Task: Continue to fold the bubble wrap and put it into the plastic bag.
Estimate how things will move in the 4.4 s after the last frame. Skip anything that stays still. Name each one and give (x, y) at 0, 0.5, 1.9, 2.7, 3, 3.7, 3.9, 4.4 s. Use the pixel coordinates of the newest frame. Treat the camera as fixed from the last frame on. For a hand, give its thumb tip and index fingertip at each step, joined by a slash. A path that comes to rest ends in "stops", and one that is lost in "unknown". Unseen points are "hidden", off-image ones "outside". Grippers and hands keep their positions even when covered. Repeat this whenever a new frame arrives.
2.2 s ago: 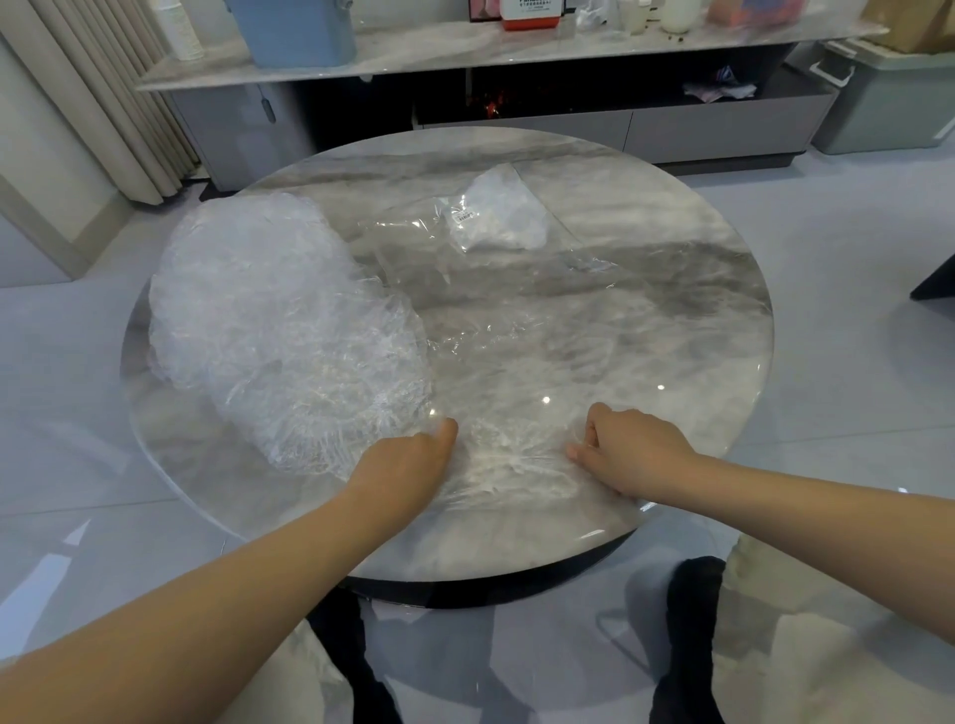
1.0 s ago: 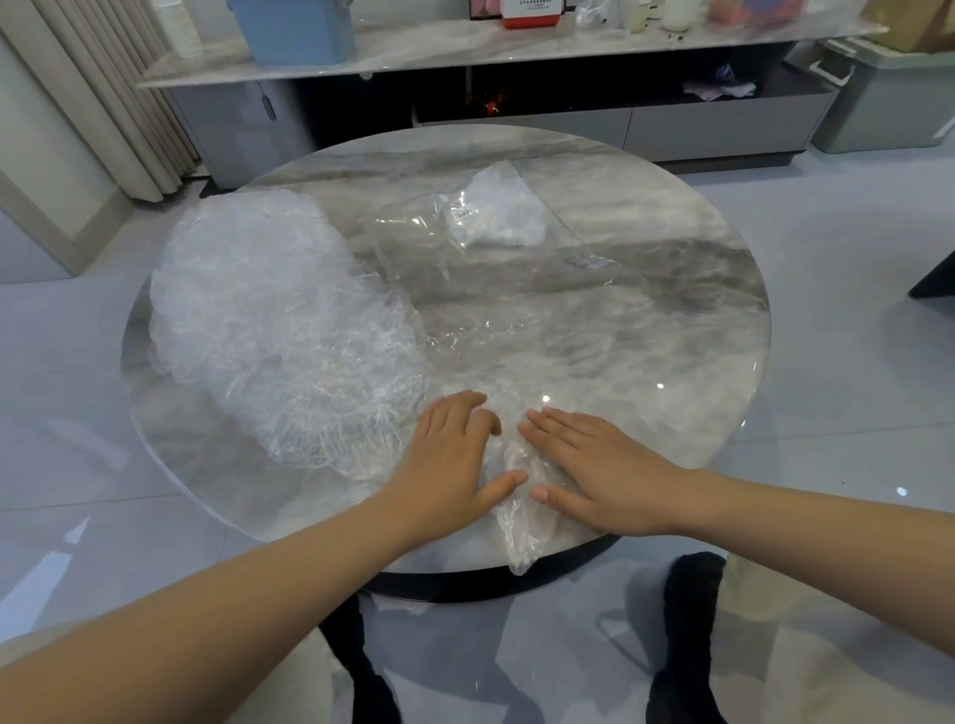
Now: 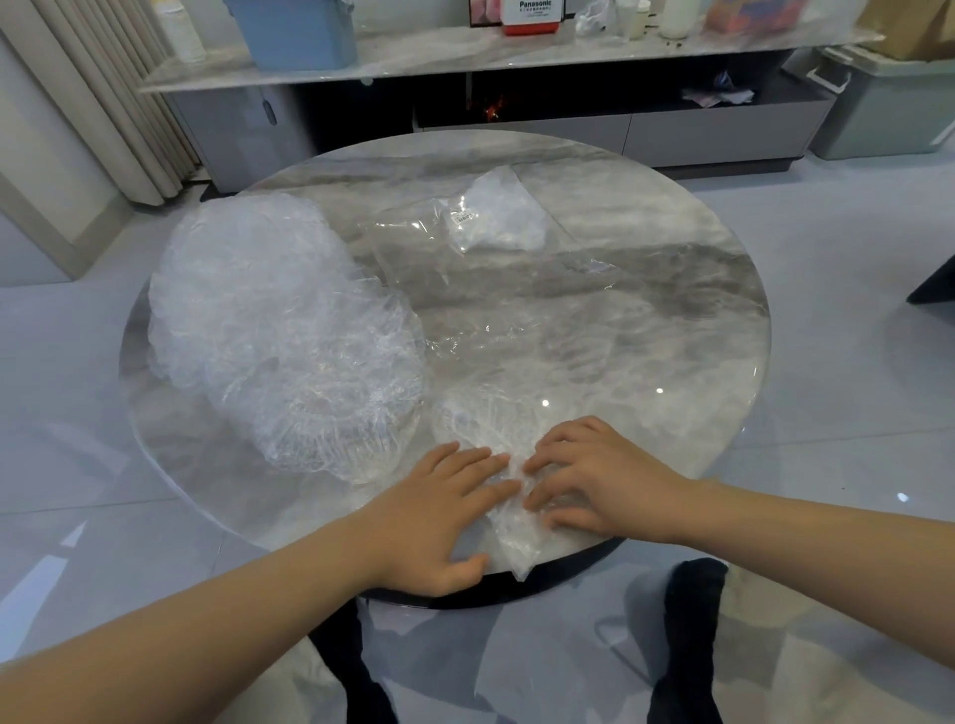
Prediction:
clear crinkled plastic wrap piece: (504, 478) (504, 450) (511, 468) (515, 475) (512, 460) (521, 445) (514, 430) (532, 355)
left hand: (498, 555)/(525, 476) (505, 500)/(527, 486) (517, 537)/(516, 446) (503, 475)/(510, 463) (478, 438)/(465, 476) (506, 445)/(484, 442) (505, 415)/(493, 403) (505, 344)/(489, 351)
right hand: (538, 522)/(527, 513) (525, 489)/(528, 494) (542, 488)/(518, 456) (552, 499)/(552, 490) (541, 444)/(576, 453) (534, 438)/(515, 397) (514, 422)/(509, 394) (515, 339)/(538, 355)

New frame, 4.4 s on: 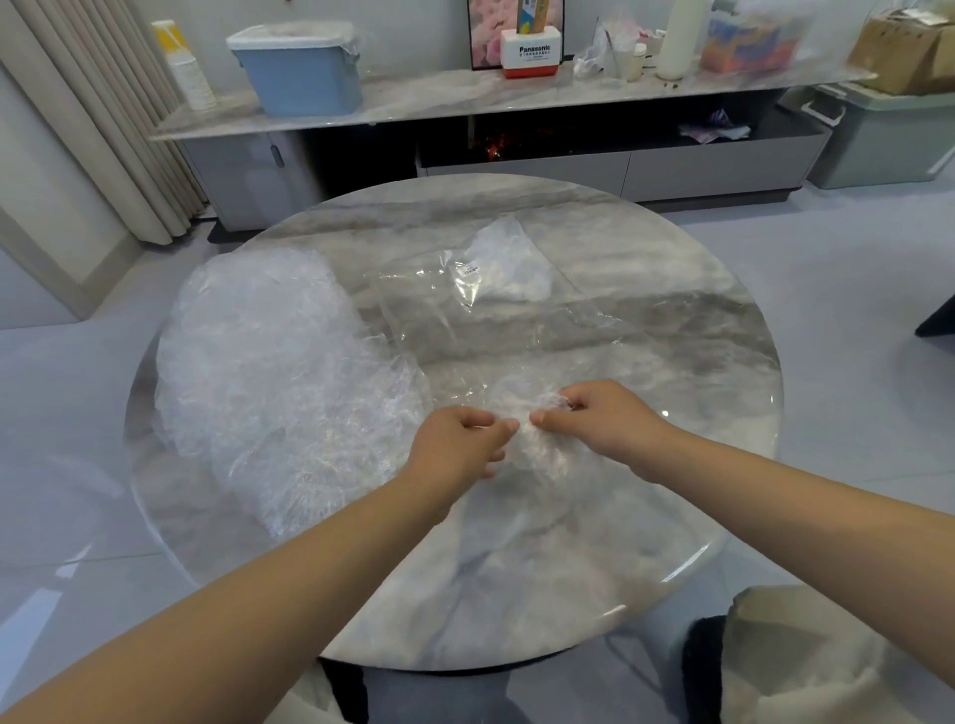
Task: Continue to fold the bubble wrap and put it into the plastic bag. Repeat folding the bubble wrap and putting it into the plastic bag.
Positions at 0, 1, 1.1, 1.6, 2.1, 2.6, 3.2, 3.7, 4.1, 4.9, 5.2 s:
clear crinkled plastic wrap piece: (543, 427) (572, 323) (567, 325) (546, 394) (525, 354) (522, 304) (524, 303) hidden hidden hidden hidden
clear crinkled plastic wrap piece: hidden hidden hidden hidden hidden hidden hidden hidden (384, 458) (453, 532) (481, 530)
transparent plastic bag: (497, 318) (491, 313) (493, 313) (488, 310) (502, 314) (502, 318) (512, 317) (515, 315) (516, 328) stops
left hand: (515, 417)/(498, 419) (468, 349)/(480, 342) (466, 358)/(476, 350) (497, 382)/(467, 338) (470, 342)/(470, 348) (471, 347)/(470, 354) (476, 341)/(471, 342) (497, 378)/(484, 358) (433, 504)/(417, 474) (526, 589)/(534, 592) (537, 605)/(524, 576)
right hand: (525, 411)/(549, 426) (564, 313)/(575, 325) (561, 318)/(573, 329) (530, 387)/(553, 381) (506, 345)/(507, 352) (519, 290)/(518, 286) (490, 313)/(531, 277) (527, 400)/(549, 340) (543, 491)/(545, 413) (545, 564)/(507, 508) (547, 544)/(556, 553)

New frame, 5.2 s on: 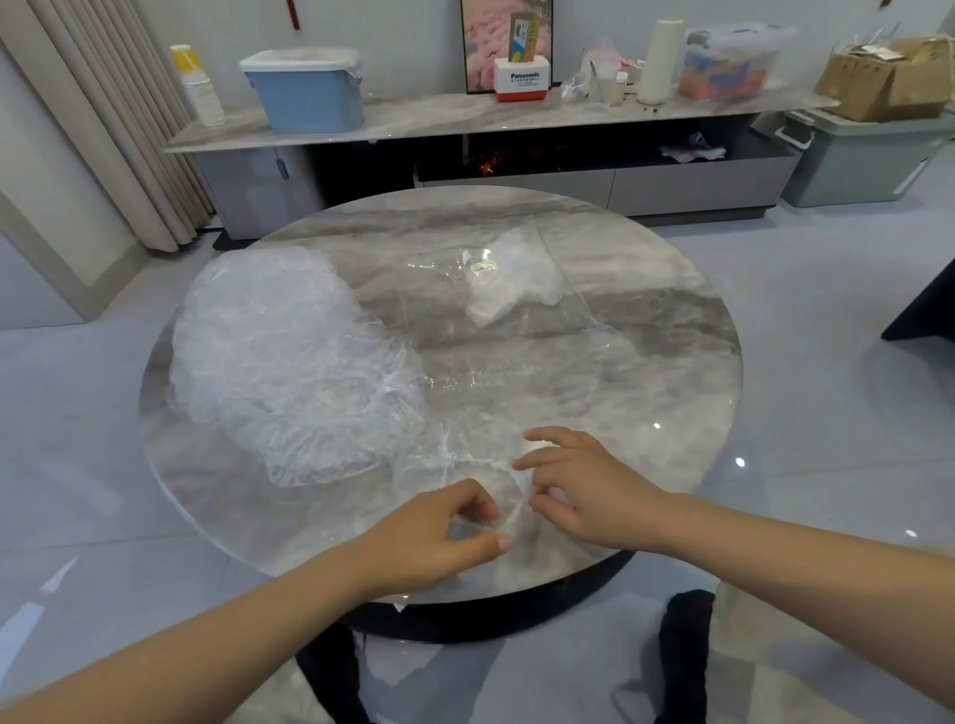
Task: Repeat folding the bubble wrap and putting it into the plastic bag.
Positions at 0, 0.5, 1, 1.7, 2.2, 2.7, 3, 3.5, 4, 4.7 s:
clear crinkled plastic wrap piece: (466, 478) (484, 480) (496, 507) (493, 510) (516, 517) (503, 503) stops
left hand: (512, 534)/(503, 515) (435, 462)/(439, 492) (441, 445)/(426, 469) (418, 494)/(410, 468) (500, 516)/(496, 472) (517, 572)/(530, 493) (513, 504)/(506, 490) (477, 484)/(487, 446) (506, 546)/(510, 468) (485, 483)/(466, 508)
right hand: (524, 491)/(533, 502) (522, 458)/(549, 481) (521, 447)/(545, 479) (522, 541)/(484, 492) (544, 554)/(535, 539) (518, 516)/(531, 523) (505, 494)/(527, 510) (511, 482)/(539, 495) (521, 503)/(517, 492) (516, 483)/(519, 483)

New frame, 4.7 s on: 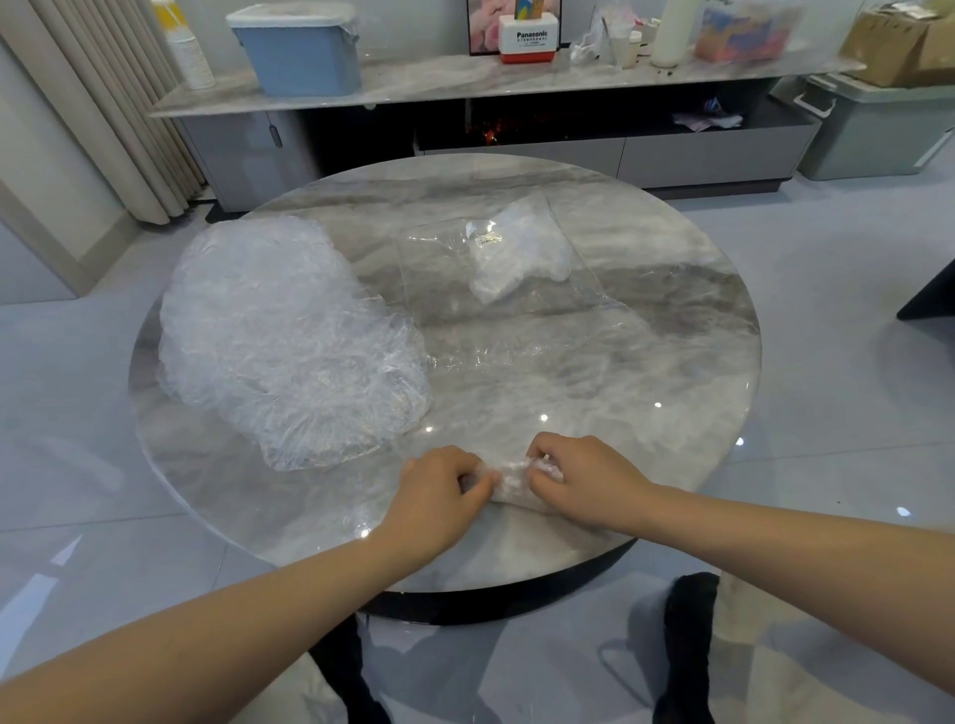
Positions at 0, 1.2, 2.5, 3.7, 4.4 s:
clear crinkled plastic wrap piece: (516, 484) (529, 418) (519, 307) hidden hidden
left hand: (491, 467)/(471, 492) (512, 389)/(500, 390) (495, 377)/(483, 349) (493, 389)/(484, 351) (378, 430)/(393, 413)
right hand: (524, 468)/(527, 467) (503, 400)/(513, 403) (525, 283)/(527, 267) (547, 375)/(544, 329) (541, 450)/(517, 405)

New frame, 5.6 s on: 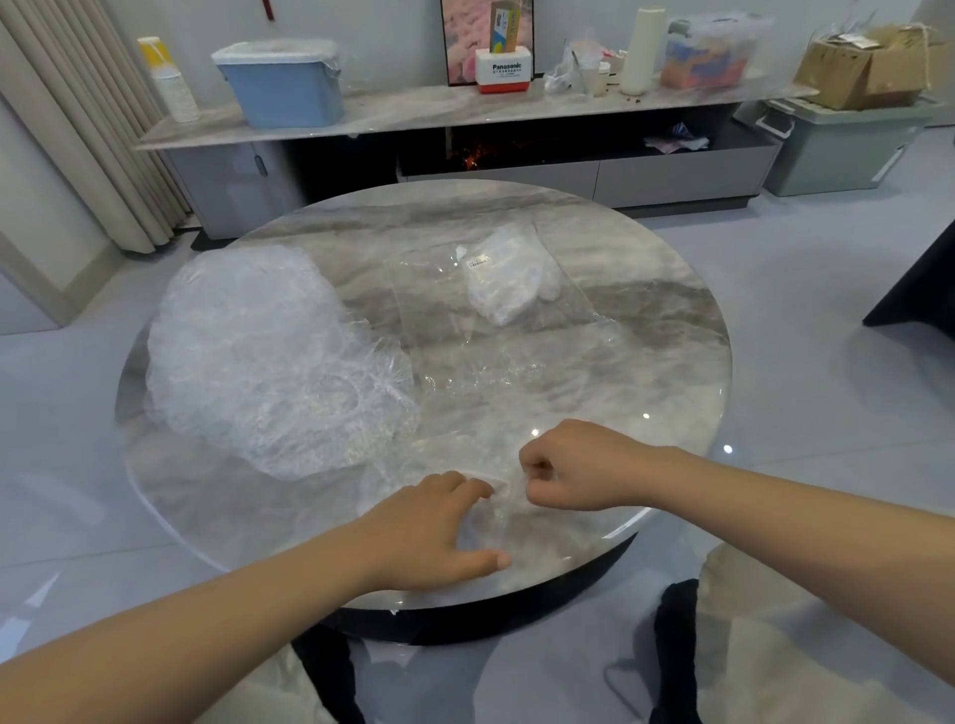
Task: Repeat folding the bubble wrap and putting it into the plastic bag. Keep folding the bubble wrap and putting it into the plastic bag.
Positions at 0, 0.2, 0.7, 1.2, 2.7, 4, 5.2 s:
clear crinkled plastic wrap piece: (455, 485) (474, 479) (483, 480) (490, 483) (501, 471) (531, 496) (523, 475)
left hand: (511, 554)/(502, 478) (491, 539)/(493, 485) (430, 452)/(422, 479) (437, 446)/(419, 446) (489, 520)/(509, 519) (525, 540)/(529, 463) (500, 460)/(481, 482)
right hand: (532, 483)/(552, 486) (543, 486)/(556, 493) (517, 473)/(569, 479) (540, 469)/(560, 452) (555, 506)/(506, 498) (543, 488)/(547, 457) (518, 464)/(528, 444)

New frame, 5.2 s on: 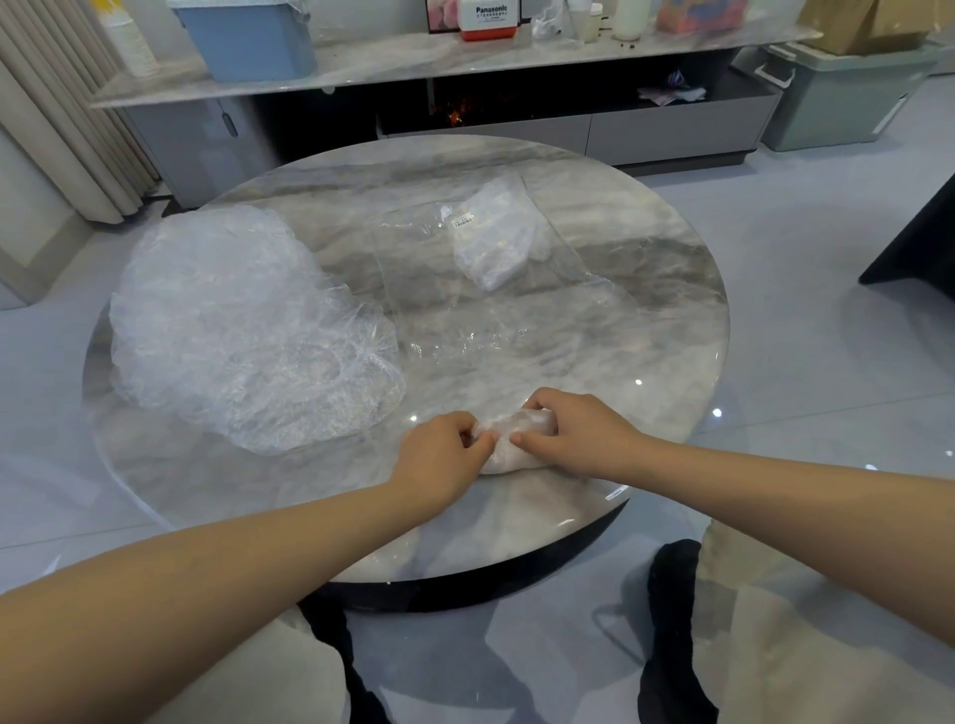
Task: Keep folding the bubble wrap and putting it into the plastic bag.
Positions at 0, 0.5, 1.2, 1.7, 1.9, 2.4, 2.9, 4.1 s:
clear crinkled plastic wrap piece: (515, 442) (513, 438) (518, 333) (514, 335) (510, 333) (506, 263) (505, 255) (501, 267)
left hand: (491, 427)/(471, 450) (495, 432)/(481, 431) (483, 319)/(473, 324) (466, 333)/(447, 285) (450, 309)/(446, 281) (449, 295)/(443, 274) (450, 310)/(448, 287) (382, 404)/(373, 378)
right hand: (509, 430)/(520, 410) (525, 434)/(509, 399) (519, 329)/(527, 336) (520, 337)/(517, 337) (516, 338)/(511, 329) (508, 263)/(509, 247) (497, 249)/(503, 244) (520, 405)/(503, 343)

